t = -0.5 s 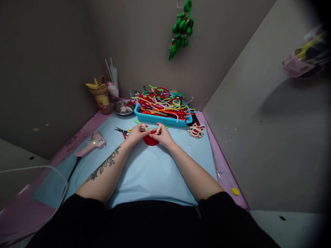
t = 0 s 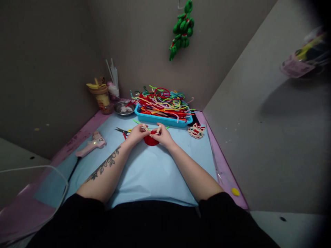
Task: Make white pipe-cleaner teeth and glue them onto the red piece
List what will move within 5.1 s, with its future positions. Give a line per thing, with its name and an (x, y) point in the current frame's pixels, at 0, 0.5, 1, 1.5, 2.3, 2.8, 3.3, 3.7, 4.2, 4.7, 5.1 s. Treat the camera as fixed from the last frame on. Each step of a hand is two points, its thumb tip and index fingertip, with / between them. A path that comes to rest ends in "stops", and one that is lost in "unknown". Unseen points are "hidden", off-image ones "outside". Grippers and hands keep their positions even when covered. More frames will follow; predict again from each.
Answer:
left hand: (152, 132)/(149, 128) (152, 132)/(149, 128) (152, 132)/(149, 128) (152, 132)/(149, 128) (152, 132)/(149, 128) (142, 129)/(144, 128) (146, 133)/(145, 133) (146, 135)/(146, 136) (144, 137)/(145, 139) stops
right hand: (151, 135)/(156, 123) (151, 135)/(155, 124) (151, 136)/(155, 124) (151, 136)/(155, 124) (154, 136)/(153, 136) stops

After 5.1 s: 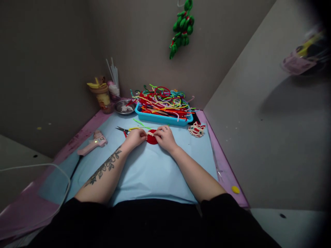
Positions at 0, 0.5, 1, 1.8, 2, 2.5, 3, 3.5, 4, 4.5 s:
white pipe-cleaner teeth strip: (151, 134) (151, 134) (152, 133) (152, 133) (152, 133) (151, 133) (151, 133) (152, 133) (155, 134) (159, 135)
left hand: (146, 138)/(146, 137) (147, 138)/(148, 135) (146, 138)/(149, 134) (146, 138)/(149, 133) (146, 136)/(148, 133) (146, 133)/(146, 130) (145, 136)/(147, 134) (144, 135)/(147, 135) (155, 133)/(147, 136) (156, 132)/(148, 135)
right hand: (156, 135)/(153, 136) (159, 136)/(153, 135) (161, 137)/(153, 135) (160, 136)/(154, 135) (161, 136)/(154, 135) (160, 136)/(153, 135) (160, 136)/(153, 135) (161, 136)/(154, 135) (162, 135)/(154, 134) (168, 136)/(165, 134)

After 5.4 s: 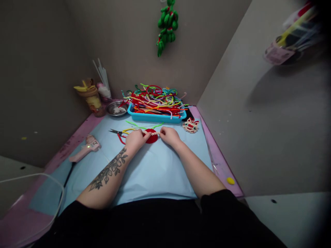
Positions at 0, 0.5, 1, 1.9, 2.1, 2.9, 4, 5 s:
left hand: (150, 133)/(143, 136) (150, 132)/(143, 136) (141, 127)/(142, 136) (149, 132)/(143, 139) (152, 133)/(144, 138) (153, 133)/(144, 139) (144, 137)/(143, 138) (144, 137)/(144, 138)

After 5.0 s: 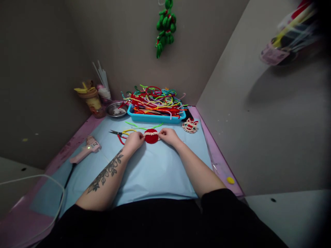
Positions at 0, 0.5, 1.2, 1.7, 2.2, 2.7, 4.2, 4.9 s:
left hand: (144, 137)/(144, 139) (144, 135)/(143, 132) (149, 135)/(153, 135) stops
right hand: (159, 135)/(159, 136) (161, 135)/(159, 134) (160, 132)/(158, 131) (165, 127)/(162, 126) (161, 131)/(159, 131) (160, 133)/(159, 135) (160, 134)/(157, 134) (159, 133)/(157, 133)

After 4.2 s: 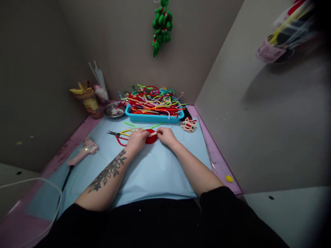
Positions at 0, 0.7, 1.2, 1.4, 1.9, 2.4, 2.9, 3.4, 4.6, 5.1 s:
red round piece: (152, 138) (152, 138) (152, 138) (152, 138) (152, 138) (152, 138) (152, 138) (152, 138) (147, 130) (142, 132)
white pipe-cleaner teeth strip: (153, 134) (153, 134) (152, 134) (149, 134) (147, 134) (147, 134) (147, 134) (148, 133) (149, 127) (146, 128)
left hand: (146, 135)/(150, 137) (147, 135)/(150, 136) (146, 135)/(150, 136) (144, 133)/(146, 133) (136, 133)/(137, 132) (139, 135)/(140, 134) (139, 136)/(140, 136) (141, 135)/(141, 135) (146, 133)/(144, 126) (148, 134)/(146, 130)
right hand: (159, 134)/(155, 134) (157, 133)/(155, 133) (155, 133)/(155, 135) (154, 133)/(154, 135) (154, 133)/(153, 135) (154, 133)/(153, 135) (154, 133)/(154, 135) (154, 132)/(154, 135) (146, 138)/(152, 121) (151, 133)/(148, 130)

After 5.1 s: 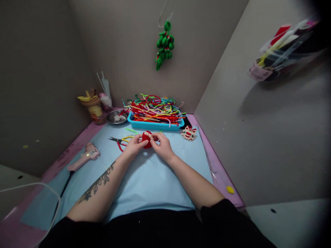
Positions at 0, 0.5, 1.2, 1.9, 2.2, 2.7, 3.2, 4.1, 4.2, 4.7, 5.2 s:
red round piece: (147, 140) (149, 143) (149, 144) (149, 147) (150, 147) (151, 144) (159, 141) stops
white pipe-cleaner teeth strip: (148, 135) (150, 137) (151, 137) (148, 139) (152, 141) (159, 145) (157, 137) (155, 136) (154, 136) (157, 139) (157, 139)
left hand: (150, 141)/(148, 137) (152, 142)/(152, 139) (153, 144)/(153, 141) (148, 137)/(151, 144) (150, 139)/(151, 143) (148, 137)/(151, 137) (149, 137)/(153, 134) (145, 136)/(150, 133) stops
right hand: (152, 140)/(150, 137) (153, 139)/(151, 138) (157, 141)/(152, 137) (155, 141)/(147, 140) (154, 140)/(149, 139) (154, 136)/(150, 135) (153, 134)/(152, 132) (150, 132)/(150, 131) (150, 133)/(150, 131) (151, 136)/(153, 132) (151, 136)/(152, 133)

